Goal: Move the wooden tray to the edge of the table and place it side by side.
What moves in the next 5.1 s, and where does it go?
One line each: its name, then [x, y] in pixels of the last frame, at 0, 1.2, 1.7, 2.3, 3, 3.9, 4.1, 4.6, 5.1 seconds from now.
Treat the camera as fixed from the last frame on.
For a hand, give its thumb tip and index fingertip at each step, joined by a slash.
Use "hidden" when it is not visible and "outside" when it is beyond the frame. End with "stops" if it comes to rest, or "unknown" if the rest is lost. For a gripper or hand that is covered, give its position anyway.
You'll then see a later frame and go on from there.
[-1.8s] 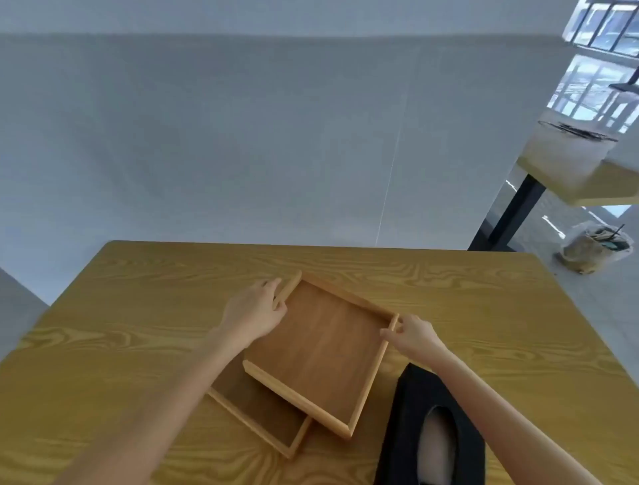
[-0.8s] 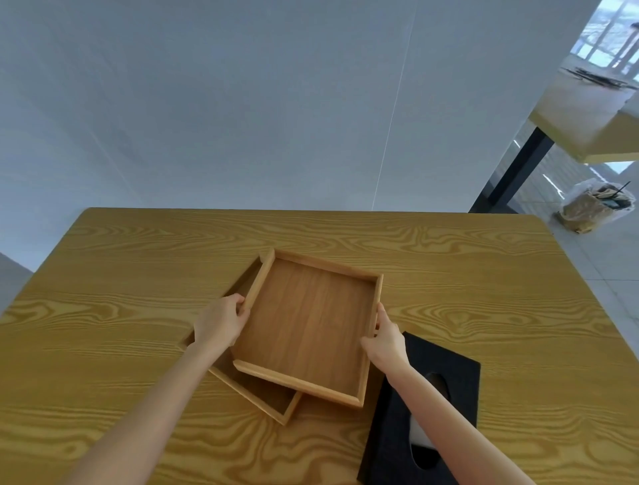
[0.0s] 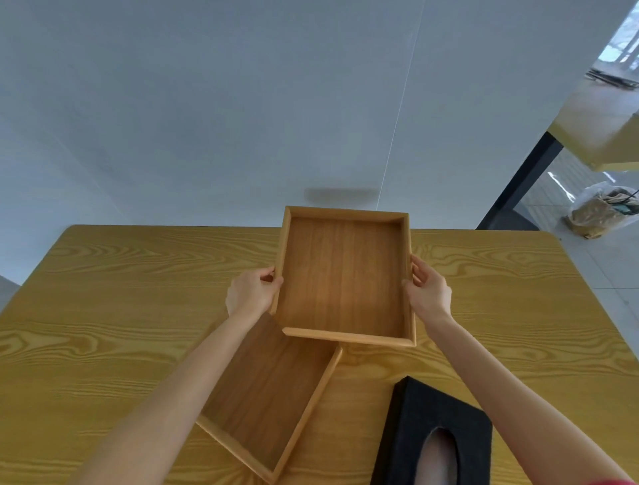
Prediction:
square wooden tray: [344, 276] [330, 283] [327, 282] [326, 277] [326, 268] stops
square wooden tray: [265, 382] [265, 382] [265, 382] [265, 382] [265, 382] [229, 389] [209, 381] [189, 359] [201, 324]
left hand: [281, 273]/[272, 263] [275, 281]/[266, 274] [301, 296]/[289, 268] [319, 319]/[317, 297] [304, 323]/[300, 297] [255, 475]/[267, 433] [203, 469]/[223, 436] [150, 428]/[176, 406] [159, 378]/[184, 364]
right hand: [407, 281]/[414, 254] [381, 277]/[384, 255] [360, 288]/[364, 260] [359, 313]/[349, 296] [340, 320]/[336, 290] [290, 420]/[286, 414] [263, 425]/[258, 419] [227, 419]/[224, 413] [230, 374]/[229, 372]

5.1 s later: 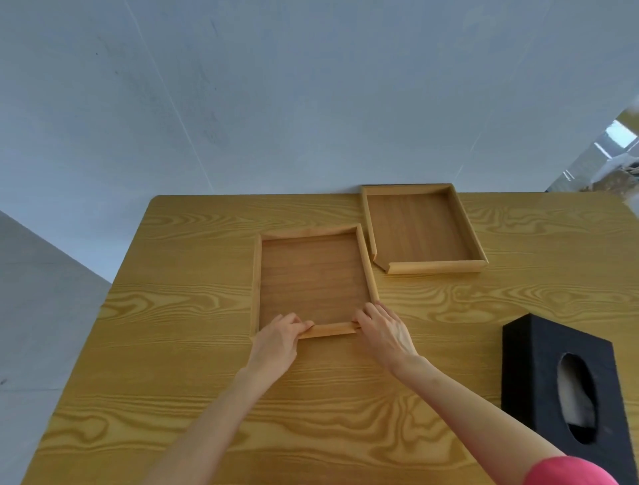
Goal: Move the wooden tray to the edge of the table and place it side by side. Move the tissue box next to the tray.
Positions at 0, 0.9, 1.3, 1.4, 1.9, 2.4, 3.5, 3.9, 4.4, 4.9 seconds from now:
square wooden tray: [313, 281] [314, 231] stops
black tissue box: [571, 398] [571, 398] [571, 398] [571, 398] [571, 398] [571, 398] [471, 376] [386, 349] [348, 345] [349, 343]
left hand: [297, 325]/[314, 313] [300, 264]/[310, 257] [307, 269]/[313, 252] [314, 276]/[316, 254] [350, 317]/[341, 279] [451, 351]/[435, 309] [474, 384]/[452, 337] [376, 337]/[372, 301] [329, 331]/[332, 298] [297, 341]/[274, 329]
right hand: [363, 319]/[357, 319] [356, 267]/[346, 259] [356, 279]/[349, 246] [351, 288]/[352, 248] [380, 325]/[385, 280] [493, 343]/[501, 300] [512, 357]/[516, 316] [420, 340]/[444, 308] [375, 339]/[410, 306] [410, 335]/[406, 333]

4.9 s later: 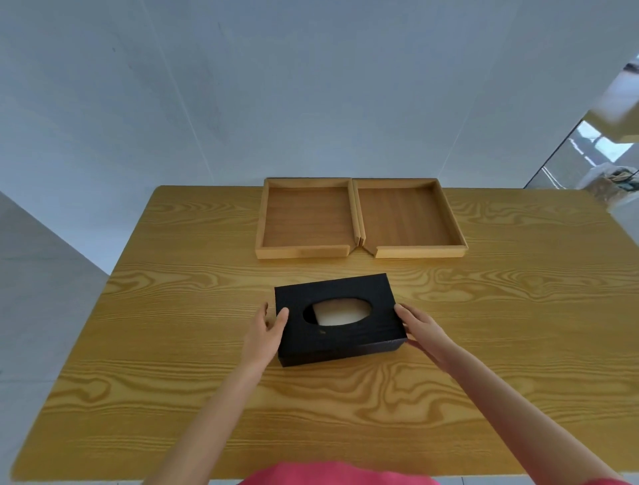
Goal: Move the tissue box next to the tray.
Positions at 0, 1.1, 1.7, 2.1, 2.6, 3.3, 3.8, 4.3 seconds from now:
black tissue box: [337, 317] [250, 241] [201, 221] [200, 228] [200, 226] [190, 200] [187, 186] [187, 182]
left hand: [289, 308]/[268, 301] [188, 229]/[188, 228] [152, 211]/[155, 204] [162, 220]/[157, 208] [192, 246]/[162, 209] [179, 218]/[157, 188] [173, 206]/[156, 175] [180, 199]/[158, 166]
right hand: [393, 305]/[390, 306] [300, 229]/[298, 232] [237, 218]/[242, 218] [231, 226]/[239, 218] [230, 241]/[226, 208] [215, 213]/[213, 183] [209, 204]/[208, 174] [208, 202]/[209, 172]

